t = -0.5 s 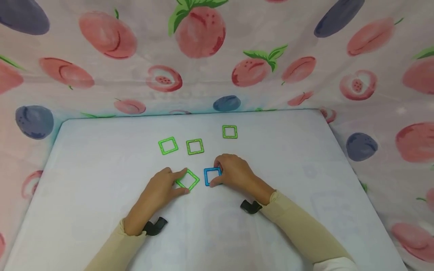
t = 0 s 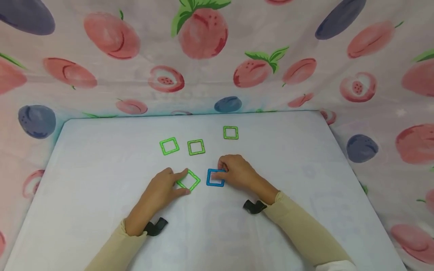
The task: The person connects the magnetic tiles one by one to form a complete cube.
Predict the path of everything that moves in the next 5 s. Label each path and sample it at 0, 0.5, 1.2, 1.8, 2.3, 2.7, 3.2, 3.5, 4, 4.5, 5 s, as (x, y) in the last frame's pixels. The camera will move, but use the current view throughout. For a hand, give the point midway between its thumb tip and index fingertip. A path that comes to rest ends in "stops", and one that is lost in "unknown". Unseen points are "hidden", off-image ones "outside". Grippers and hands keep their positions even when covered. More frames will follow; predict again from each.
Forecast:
green square magnetic tile: (189, 181) (192, 184) (195, 185) (195, 185) (196, 185) (197, 185) (198, 189) (196, 189) (201, 192) (202, 192) (203, 188)
blue square magnetic tile: (216, 178) (214, 175) (207, 172) (202, 174) (201, 174) (199, 174) (198, 175) (196, 177) stops
left hand: (190, 181) (193, 185) (191, 186) (191, 186) (191, 186) (192, 187) (191, 171) (192, 175) (193, 184) (195, 187) (196, 189)
right hand: (217, 176) (219, 173) (210, 172) (205, 172) (204, 173) (205, 174) (204, 173) (202, 173) (200, 175) (234, 155) (240, 162)

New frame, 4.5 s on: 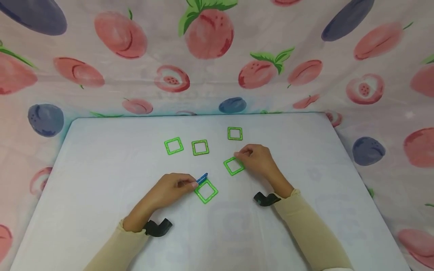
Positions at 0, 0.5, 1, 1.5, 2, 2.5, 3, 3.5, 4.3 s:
green square magnetic tile: (234, 166) (234, 165) (234, 164) (233, 172) (229, 171) (221, 172) (211, 174) stops
right hand: (238, 155) (244, 162) (244, 166) (242, 170) (234, 171) (221, 173) (211, 174) stops

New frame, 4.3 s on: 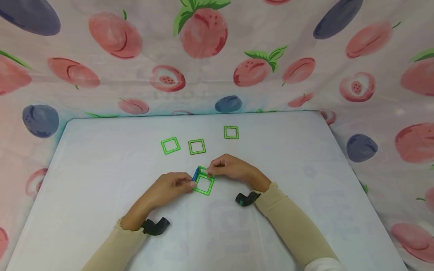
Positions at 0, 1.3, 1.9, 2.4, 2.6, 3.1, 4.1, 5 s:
blue square magnetic tile: (195, 176) (193, 188) stops
green and red square magnetic tile: (197, 147) (197, 147) (197, 147) (197, 147) (197, 147) (197, 147) (201, 149) (218, 180)
left hand: (196, 187) (196, 175) (196, 176) (195, 180) stops
right hand: (210, 174) (206, 174) (205, 174) (205, 160) (205, 147) (201, 144) (206, 148) (221, 185)

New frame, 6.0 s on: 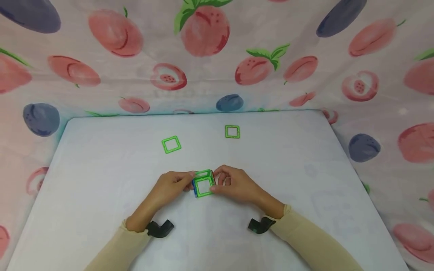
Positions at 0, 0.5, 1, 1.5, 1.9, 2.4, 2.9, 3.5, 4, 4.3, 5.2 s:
blue square magnetic tile: (195, 187) (196, 188) (197, 188) (202, 190) (206, 188) stops
green and red square magnetic tile: (213, 179) (211, 176) (211, 175) (207, 171) stops
green square magnetic tile: (233, 132) (233, 132) (233, 132) (233, 132) (233, 132) (232, 132) (234, 133) (233, 150) (223, 173) (218, 176) (214, 177)
left hand: (195, 180) (197, 179) (196, 180) (197, 178) (200, 173) stops
right hand: (213, 184) (210, 177) (210, 176) (211, 170) (207, 165) (233, 129) (234, 132) (235, 151) (224, 174) (219, 178) (214, 177)

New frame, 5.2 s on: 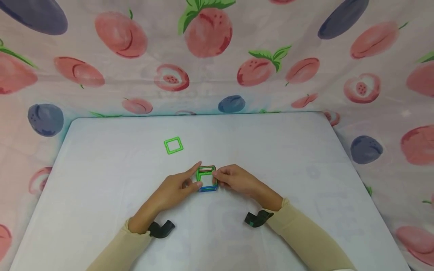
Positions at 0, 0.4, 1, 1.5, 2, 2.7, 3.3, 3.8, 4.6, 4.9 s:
right hand: (216, 178) (214, 175) (215, 178) (215, 176) (214, 177) (213, 177) (213, 168) (189, 146) (180, 142) (182, 139)

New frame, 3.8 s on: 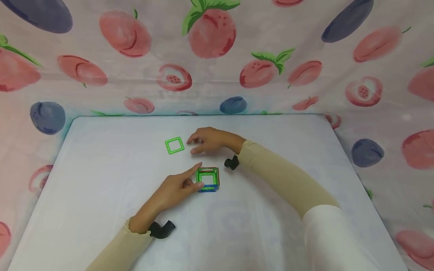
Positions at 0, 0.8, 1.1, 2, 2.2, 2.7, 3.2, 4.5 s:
green square magnetic tile: (175, 145) (174, 143) (178, 142) (215, 167) (214, 171) (210, 176) stops
right hand: (190, 148) (181, 143) (184, 140) (222, 161) (219, 165) (215, 169) (212, 172) (210, 186)

